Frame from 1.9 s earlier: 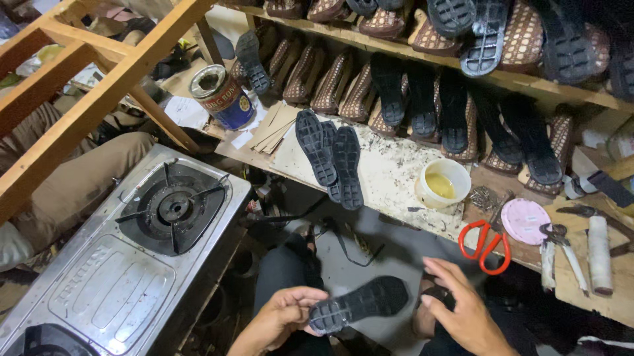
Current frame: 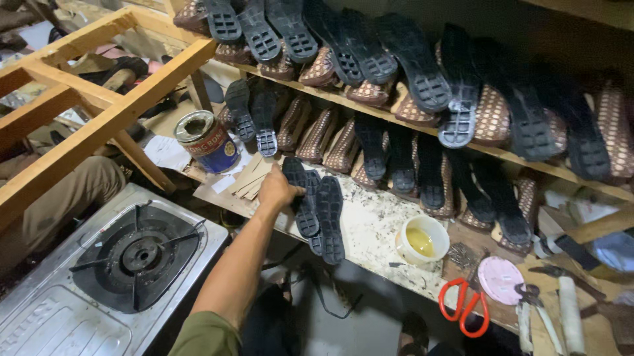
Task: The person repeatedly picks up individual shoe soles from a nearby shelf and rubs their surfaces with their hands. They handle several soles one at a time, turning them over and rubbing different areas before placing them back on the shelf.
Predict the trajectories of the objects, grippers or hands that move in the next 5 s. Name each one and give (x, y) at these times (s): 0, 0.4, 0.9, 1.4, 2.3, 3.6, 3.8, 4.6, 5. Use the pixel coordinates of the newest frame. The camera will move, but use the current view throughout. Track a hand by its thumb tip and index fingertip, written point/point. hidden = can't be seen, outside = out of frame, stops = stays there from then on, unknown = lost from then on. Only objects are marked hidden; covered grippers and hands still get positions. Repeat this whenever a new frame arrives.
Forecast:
black rubber shoe sole: (300, 195) (278, 227) (289, 354) outside outside outside outside outside (340, 344)
left hand: (313, 186)/(283, 159) (284, 224)/(287, 215) (297, 354)/(304, 331) outside/(337, 328) outside (316, 338)/(331, 340) outside outside/(354, 338) outside/(349, 332)

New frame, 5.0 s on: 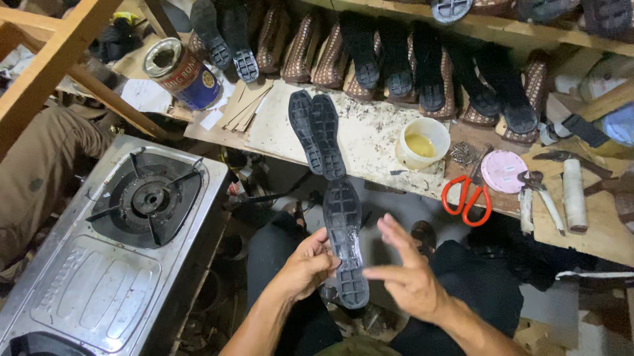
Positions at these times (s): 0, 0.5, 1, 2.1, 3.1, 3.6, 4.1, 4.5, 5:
black rubber shoe sole: (346, 242) (351, 235) (334, 208) (349, 267) (359, 272) (356, 248) (346, 252) (346, 240) (345, 235)
left hand: (339, 263)/(352, 231) (338, 245)/(350, 215) (337, 229)/(327, 197) (352, 280)/(355, 238) (362, 279)/(374, 232) (359, 262)/(367, 231) (341, 272)/(354, 237) (343, 260)/(353, 221) (337, 244)/(342, 210)
right hand: (385, 273)/(362, 267) (387, 261)/(366, 254) (376, 268)/(366, 258) (395, 166)/(408, 146) (402, 243)/(380, 226) (386, 260)/(380, 234) (388, 265)/(369, 259) (385, 259)/(368, 256) (387, 259)/(367, 260)

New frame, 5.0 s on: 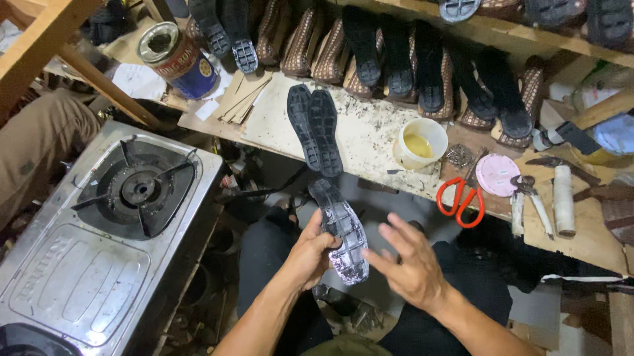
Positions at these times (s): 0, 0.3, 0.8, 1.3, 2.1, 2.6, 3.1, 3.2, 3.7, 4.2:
black rubber shoe sole: (340, 231) (341, 239) (347, 289) (322, 83) (275, 26) stops
left hand: (334, 240)/(340, 207) (332, 257)/(346, 222) (313, 305)/(344, 281) (266, 236)/(256, 210) (258, 216)/(249, 198) (266, 227)/(300, 230) (310, 222)/(359, 225) (304, 222)/(354, 224) (285, 213)/(332, 209) (289, 226)/(296, 228)
right hand: (384, 257)/(365, 257) (393, 262)/(374, 243) (389, 275)/(339, 264) (299, 101)/(315, 41) (258, 76)/(260, 40) (312, 221)/(312, 199) (321, 240)/(316, 213) (319, 239)/(314, 212) (335, 200)/(337, 169) (301, 161)/(306, 129)

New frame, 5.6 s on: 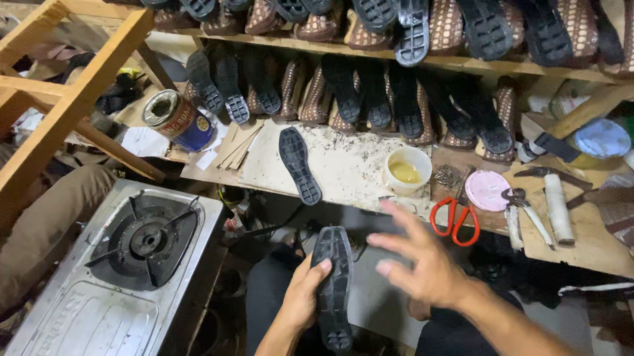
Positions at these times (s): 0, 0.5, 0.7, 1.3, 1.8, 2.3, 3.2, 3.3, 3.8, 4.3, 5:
black rubber shoe sole: (334, 288) (349, 308) (351, 305) (348, 281) (361, 280) (356, 302) (325, 298) (333, 289) (347, 292) (329, 308) (341, 286)
left hand: (326, 264)/(339, 250) (354, 285)/(368, 272) (349, 278)/(363, 265) (346, 268)/(354, 251) (362, 292)/(364, 258) (353, 292)/(358, 262) (310, 282)/(322, 267) (318, 279)/(330, 268) (326, 269)/(341, 256) (321, 300)/(332, 283) (331, 316)/(341, 274)
right hand: (388, 267)/(378, 245) (402, 262)/(377, 251) (392, 281)/(370, 272) (386, 294)/(371, 270) (361, 287)/(357, 255) (371, 268)/(361, 246) (399, 175)/(398, 174) (396, 198)/(385, 195) (358, 294)/(345, 270) (382, 189)/(392, 170) (382, 257)/(369, 244)

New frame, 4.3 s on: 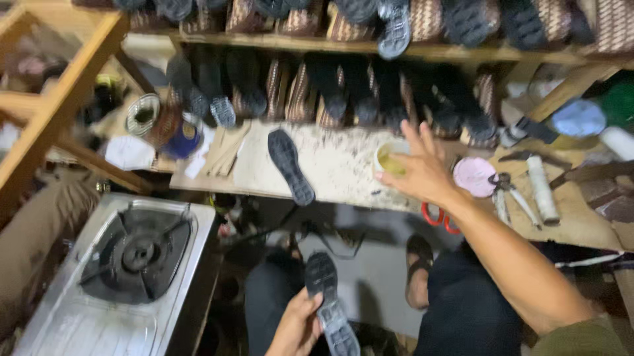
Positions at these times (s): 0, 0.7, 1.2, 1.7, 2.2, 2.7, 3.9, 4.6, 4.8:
black rubber shoe sole: (330, 305) (338, 282) (355, 280) (346, 270) (344, 264) (336, 261) (326, 248) (338, 289) (333, 285)
left hand: (323, 296)/(332, 278) (335, 311)/(341, 269) (345, 304)/(354, 261) (343, 284)/(351, 250) (336, 277)/(343, 245) (334, 281)/(336, 245) (339, 288)/(337, 267) (339, 302)/(349, 277) (334, 301)/(340, 268)
right hand: (375, 181)/(383, 162) (380, 248)/(366, 236) (383, 274)/(363, 264) (377, 286)/(361, 293) (379, 273)/(362, 273) (397, 188)/(401, 178) (373, 267)/(373, 222) (374, 190)/(381, 164) (377, 187)/(386, 169)

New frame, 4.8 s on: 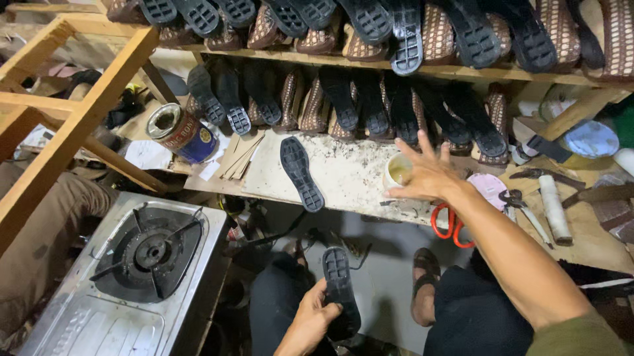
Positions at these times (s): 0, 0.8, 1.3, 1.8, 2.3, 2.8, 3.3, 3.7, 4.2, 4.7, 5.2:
black rubber shoe sole: (340, 294) (358, 304) (353, 298) (352, 293) (345, 284) (344, 275) (333, 269) (353, 299) (335, 302) (288, 94) (267, 100)
left hand: (341, 309)/(347, 277) (353, 308)/(361, 265) (349, 302)/(348, 261) (350, 318)/(354, 267) (340, 309)/(346, 259) (342, 304)/(341, 249) (335, 292)/(333, 245) (342, 328)/(357, 280) (302, 305)/(306, 266) (271, 257)/(262, 238) (266, 257)/(260, 240)
right hand: (386, 198)/(396, 181) (393, 268)/(371, 256) (391, 303)/(373, 300) (382, 293)/(367, 281) (388, 287)/(370, 283) (385, 289)/(366, 281) (382, 309)/(360, 309) (395, 294)/(358, 275) (375, 280)/(333, 269) (291, 120)/(308, 68) (264, 122)/(264, 90)

